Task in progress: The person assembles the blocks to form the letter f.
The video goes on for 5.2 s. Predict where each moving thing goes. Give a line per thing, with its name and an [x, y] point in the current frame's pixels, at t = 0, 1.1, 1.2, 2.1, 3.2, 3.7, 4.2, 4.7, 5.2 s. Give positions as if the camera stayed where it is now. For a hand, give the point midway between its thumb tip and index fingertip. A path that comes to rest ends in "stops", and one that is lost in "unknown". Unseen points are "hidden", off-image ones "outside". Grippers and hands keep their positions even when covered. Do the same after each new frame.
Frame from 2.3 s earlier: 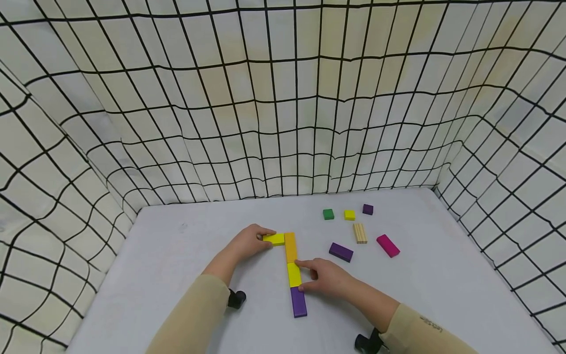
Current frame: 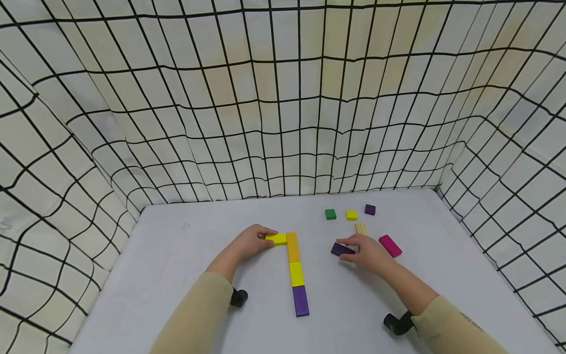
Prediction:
purple rectangular block: [343, 250] [331, 242] [328, 242] [308, 236] stops
right hand: [327, 249] [316, 243] [314, 242] [294, 237] [300, 235] [299, 235] [299, 235] [301, 233] [314, 232]

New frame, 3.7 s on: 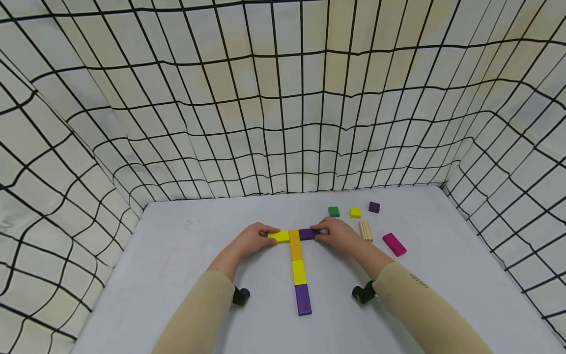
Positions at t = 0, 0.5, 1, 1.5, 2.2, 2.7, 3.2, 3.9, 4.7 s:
striped natural wood block: [365, 230] [365, 230] [365, 230] [365, 230] [365, 230] [365, 230] [364, 231] [361, 232] [340, 223]
right hand: [302, 233] [301, 233] [303, 231] [317, 230] [349, 225] [352, 227] [350, 228] [348, 225] [327, 214]

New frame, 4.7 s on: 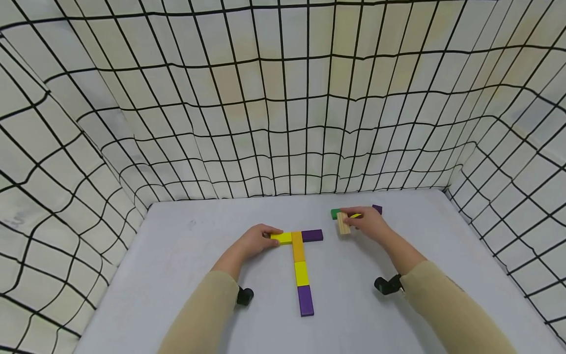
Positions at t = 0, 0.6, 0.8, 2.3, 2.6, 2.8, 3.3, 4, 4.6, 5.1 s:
striped natural wood block: [343, 224] [313, 218] [308, 217] [301, 220] [296, 221] stops
right hand: [330, 215] [301, 210] [296, 210] [289, 218] [285, 220] [284, 221] [283, 221] [283, 221] [292, 215] [319, 215]

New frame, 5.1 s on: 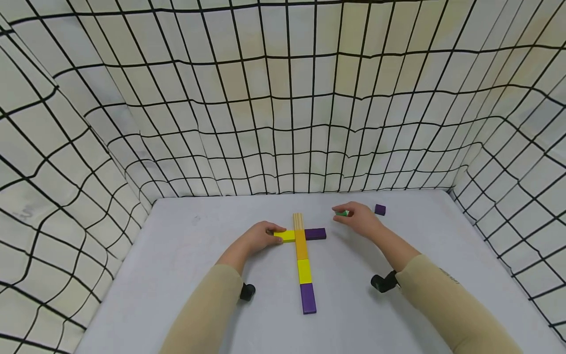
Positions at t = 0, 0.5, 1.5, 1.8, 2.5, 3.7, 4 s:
magenta rectangular block: [400, 247] [400, 247] [399, 247] [400, 247] [399, 243] [324, 210] [317, 214]
right hand: [322, 214] [357, 221] [384, 242] [384, 243] [384, 234] [312, 203] [305, 207]

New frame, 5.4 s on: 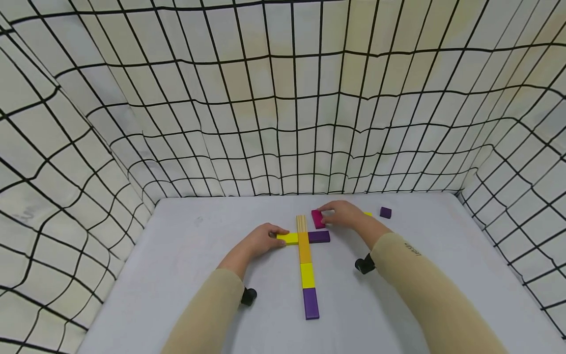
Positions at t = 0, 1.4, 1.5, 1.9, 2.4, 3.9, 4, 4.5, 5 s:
magenta rectangular block: [317, 218] [316, 214] [316, 213] [313, 210] [309, 208] stops
right hand: [308, 216] [306, 213] [306, 212] [302, 209] [300, 206] [294, 207] [294, 207] [296, 205] [309, 202]

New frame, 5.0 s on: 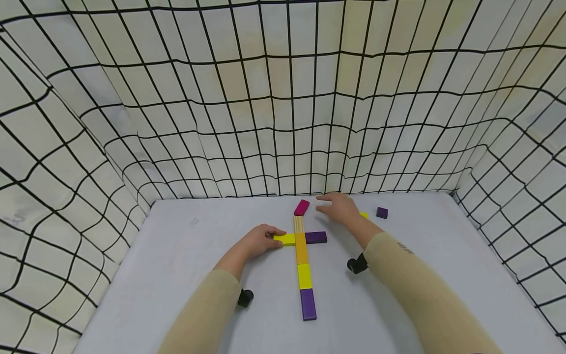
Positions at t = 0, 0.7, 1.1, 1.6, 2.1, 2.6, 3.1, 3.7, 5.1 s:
small green square block: [343, 214] [341, 214] [341, 214] [336, 210] [324, 206] [317, 204] [317, 204] [316, 201] [312, 198]
right hand: [306, 202] [328, 212] [330, 214] [325, 210] [313, 205] [306, 204] [308, 202] [306, 200] [302, 198]

